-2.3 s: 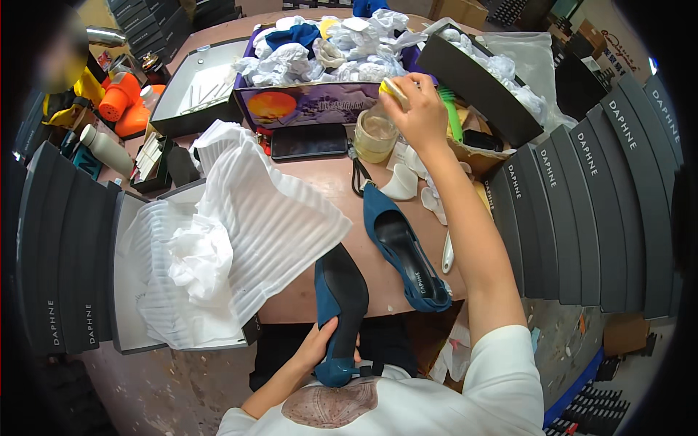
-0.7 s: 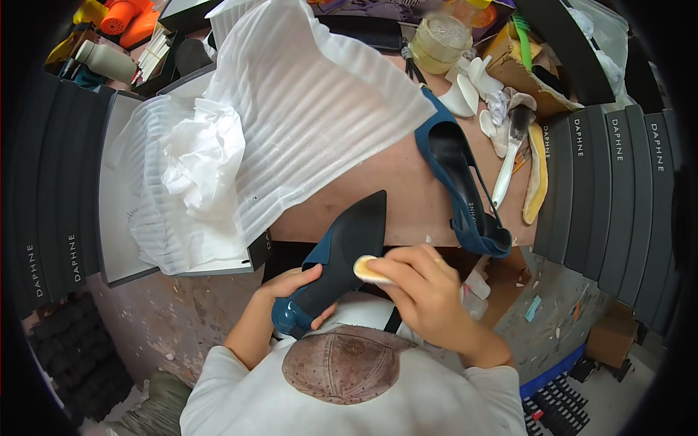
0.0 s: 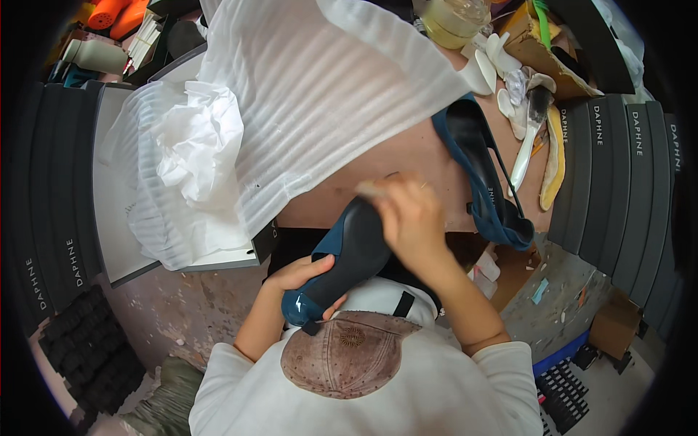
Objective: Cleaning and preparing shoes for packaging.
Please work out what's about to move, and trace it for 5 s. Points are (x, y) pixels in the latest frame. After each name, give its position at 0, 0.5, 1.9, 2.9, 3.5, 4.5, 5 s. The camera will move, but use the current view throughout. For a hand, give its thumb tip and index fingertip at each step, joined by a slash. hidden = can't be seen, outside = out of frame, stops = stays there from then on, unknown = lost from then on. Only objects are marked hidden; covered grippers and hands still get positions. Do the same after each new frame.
teal suede high-heeled shoe: (344, 256) (354, 240) (387, 235) (375, 233) (372, 236) (334, 147) (334, 147)
teal suede high-heeled shoe: (480, 169) (480, 169) (480, 169) (480, 169) (480, 169) (454, 149) (389, 239)
stained white wiping pad: (371, 191) (372, 248) (369, 289) (406, 230) (415, 247) (419, 296) (493, 250)
left hand: (331, 256)/(345, 291) (339, 256)/(353, 284) (370, 244)/(400, 263) (357, 231)/(384, 262) (348, 262)/(372, 282) (462, 218)/(443, 169) (344, 262)/(387, 257)
right hand: (377, 207)/(366, 198) (384, 262)/(386, 251) (393, 283)/(393, 272) (399, 263)/(404, 250) (424, 245)/(439, 234) (418, 302)/(420, 296) (480, 256)/(485, 245)

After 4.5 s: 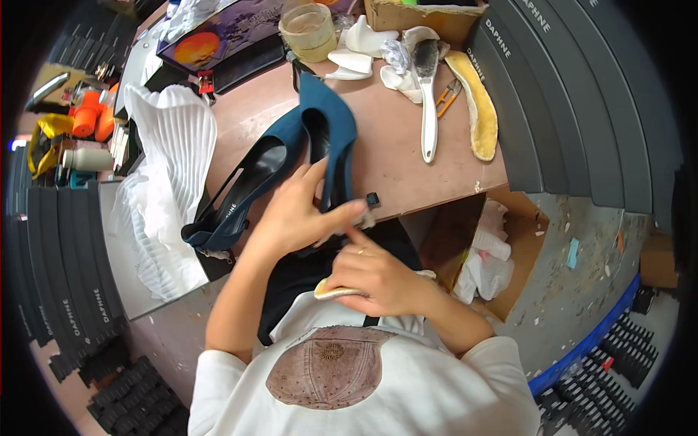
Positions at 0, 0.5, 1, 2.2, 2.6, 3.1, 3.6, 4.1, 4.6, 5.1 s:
teal suede high-heeled shoe: (330, 147) (310, 246) (301, 254) (299, 245) (297, 244) (297, 247) (310, 255) (317, 249) (326, 170) (348, 169)
stained white wiping pad: (336, 290) (404, 225) (292, 214) (340, 166) (320, 207) (314, 211) (330, 186) (303, 270) (493, 149) (438, 108)
left hand: (357, 205)/(331, 168) (270, 273)/(319, 262) (269, 278)/(313, 273) (262, 271)/(297, 282) (260, 265)/(291, 280) (261, 266)/(296, 279) (273, 275)/(315, 279) (281, 278)/(322, 273) (342, 219)/(332, 180) (262, 219)/(230, 156)
right hand: (340, 296)/(333, 289) (388, 235)/(388, 222) (302, 234)/(294, 227) (332, 180)/(331, 174) (323, 198)/(322, 192) (317, 204)/(316, 196) (332, 177)/(338, 171) (321, 259)/(315, 249) (489, 91)/(498, 88) (367, 290)/(382, 182)

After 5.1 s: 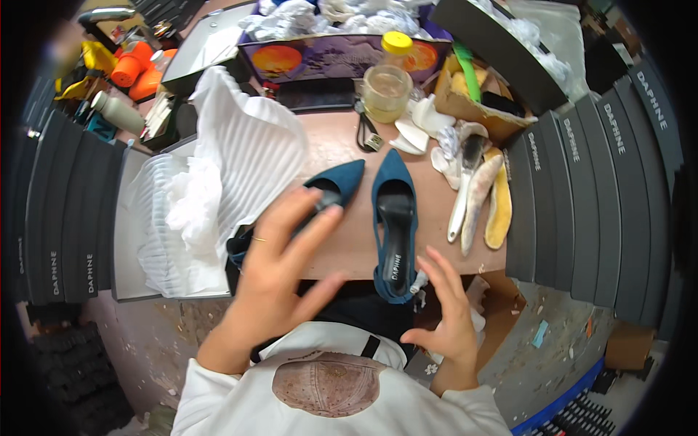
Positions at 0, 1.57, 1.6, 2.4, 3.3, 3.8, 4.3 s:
teal suede high-heeled shoe: (322, 194) (322, 194) (322, 194) (321, 226) (555, 267) (578, 295) (609, 345)
black foam shoe insert: hidden (140, 78) (136, 75) (304, 322) (579, 299) (588, 320) (561, 346)
left hand: (336, 263)/(334, 203) (282, 280)/(269, 258) (284, 279)/(271, 259) (300, 256)/(315, 246) (509, 361)/(573, 215) (523, 336)/(596, 257) (570, 365)/(658, 315)
right hand: (397, 337)/(427, 256) (141, 97)/(151, 55) (138, 97)/(150, 50) (324, 343)/(300, 299) (545, 322)/(615, 290) (575, 320)/(619, 302) (474, 363)/(468, 359)

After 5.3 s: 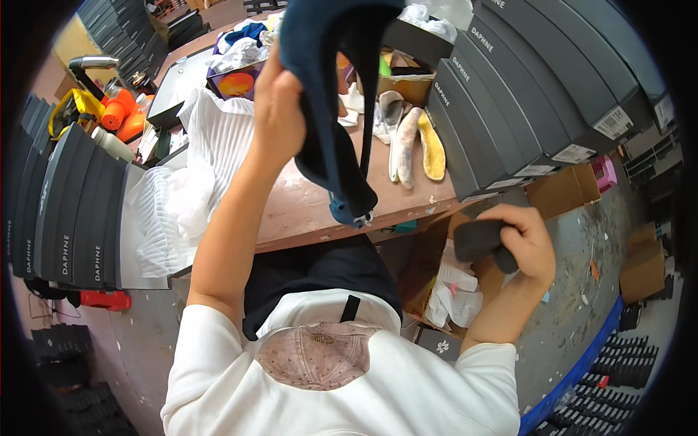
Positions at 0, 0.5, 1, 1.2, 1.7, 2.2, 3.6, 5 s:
teal suede high-heeled shoe: (333, 82) (276, 170) (271, 182) stops
teal suede high-heeled shoe: (351, 205) (351, 205) (351, 205) (351, 205) (350, 182) (354, 163) (371, 164) (353, 184)
black foam shoe insert: (483, 242) (421, 207) (356, 231) (372, 229) (399, 253) (359, 165) (489, 212) (189, 114)
left hand: (297, 68)/(326, 46) (261, 159)/(291, 166) (243, 204)/(232, 185) (305, 210)/(299, 182) (334, 181)/(363, 180) (347, 190)/(341, 163) (350, 163)/(364, 161) unknown
right hand: (499, 243)/(475, 224) (439, 220)/(420, 166) (376, 239)/(349, 187) (381, 227)/(362, 204) (418, 251)/(388, 213) (361, 173)/(355, 141) (484, 215)/(482, 186) (196, 133)/(189, 105)

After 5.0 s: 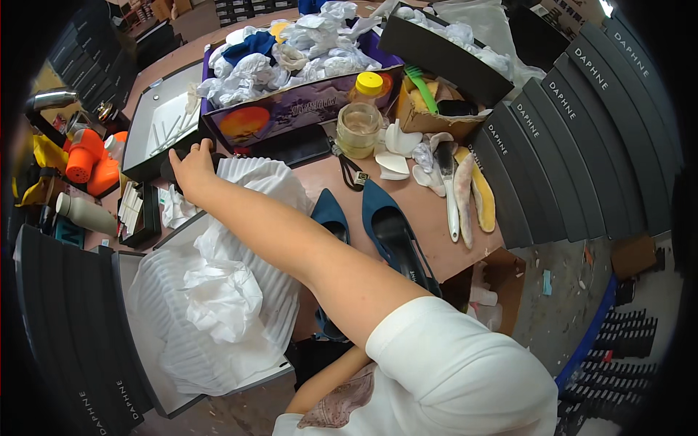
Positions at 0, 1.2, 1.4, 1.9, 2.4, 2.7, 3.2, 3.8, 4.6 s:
teal suede high-heeled shoe: (398, 238) (389, 256) (391, 254) (390, 258) (400, 256) (405, 255) (410, 253) (411, 246) (410, 247)
stained white wiping pad: (465, 198) (466, 189) (471, 182) (471, 184) (466, 201) stops
orange-handled thread snips: hidden hidden hidden hidden (460, 177) (469, 200) (438, 237) (427, 236) (438, 254)
right hand: (191, 187)/(176, 150) (456, 197)/(466, 179) (443, 217)/(449, 191) (469, 193)/(470, 189) (455, 188)/(465, 185) (474, 197)/(476, 202) (424, 250)/(418, 245) (421, 247)/(425, 248) (447, 254)/(444, 258)

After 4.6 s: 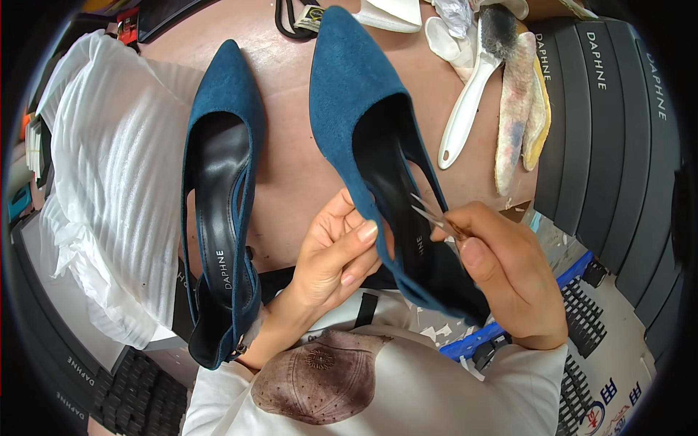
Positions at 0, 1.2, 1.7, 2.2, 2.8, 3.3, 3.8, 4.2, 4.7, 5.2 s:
teal suede high-heeled shoe: (221, 202) (221, 202) (221, 202) (221, 202) (221, 202) (221, 202) (221, 202) (221, 208) (257, 213) (263, 258)
teal suede high-heeled shoe: (387, 174) (259, 400) (260, 403) (246, 396) (258, 376) (397, 252) (396, 213) (396, 190) (477, 193) (477, 244)
orange-handled thread snips: (438, 220) (366, 395) (368, 392) (368, 389) (382, 397) (588, 188) (560, 105) hidden hidden hidden
left hand: (371, 217)/(377, 205) (305, 400)/(291, 388) (280, 384)/(296, 383) (292, 390)/(293, 387) (297, 384)/(293, 367) (346, 253)/(355, 237) (361, 348)/(340, 309) (259, 291)/(192, 291) (187, 358)/(204, 311) (214, 366)/(249, 323)
right hand: (459, 246)/(448, 228) (362, 421)/(376, 394) (360, 418)/(371, 394) (364, 414)/(374, 389) (385, 417)/(394, 393) (584, 187)/(595, 173) (551, 112)/(579, 84) (424, 278)/(458, 215) (521, 279)/(484, 272) (509, 309)/(468, 316)

